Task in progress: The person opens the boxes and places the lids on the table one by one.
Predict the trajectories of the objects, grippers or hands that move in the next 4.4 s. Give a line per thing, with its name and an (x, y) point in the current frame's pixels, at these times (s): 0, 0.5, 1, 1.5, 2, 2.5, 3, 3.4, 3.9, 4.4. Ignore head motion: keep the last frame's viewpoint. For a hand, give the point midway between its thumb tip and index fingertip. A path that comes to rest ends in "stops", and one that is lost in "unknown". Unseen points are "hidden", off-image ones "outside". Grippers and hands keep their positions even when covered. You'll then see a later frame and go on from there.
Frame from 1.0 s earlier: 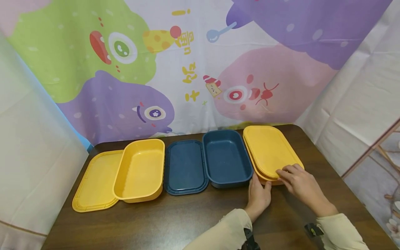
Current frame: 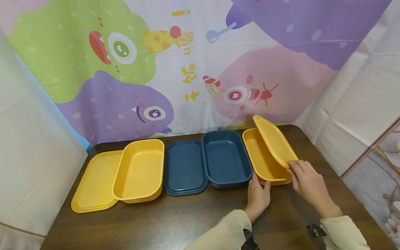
yellow plastic lid: (276, 142) (280, 138) (286, 136) (292, 137) (300, 137) (307, 140) (309, 142) (309, 146) (311, 149) (310, 151)
right hand: (282, 164) (290, 161) (296, 159) (302, 159) (312, 158) (319, 158) (321, 159) (319, 160) (320, 166) (317, 173)

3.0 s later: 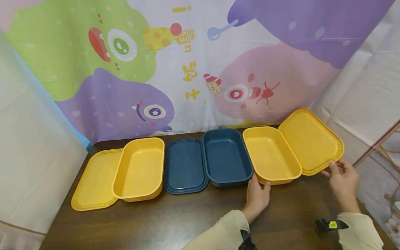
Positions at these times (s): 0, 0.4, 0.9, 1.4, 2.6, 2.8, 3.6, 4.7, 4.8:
yellow plastic lid: (311, 142) (310, 145) (313, 149) (311, 150) (305, 153) stops
right hand: (322, 159) (320, 160) (321, 165) (318, 172) (319, 175) (318, 175) (311, 171) (299, 165) (297, 163)

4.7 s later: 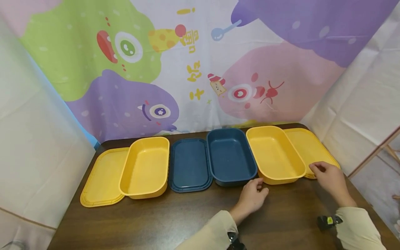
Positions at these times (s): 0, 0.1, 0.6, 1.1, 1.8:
left hand: (260, 181) (260, 180) (257, 181) (253, 179) (246, 175)
right hand: (303, 164) (302, 163) (295, 159) (290, 155) (277, 153)

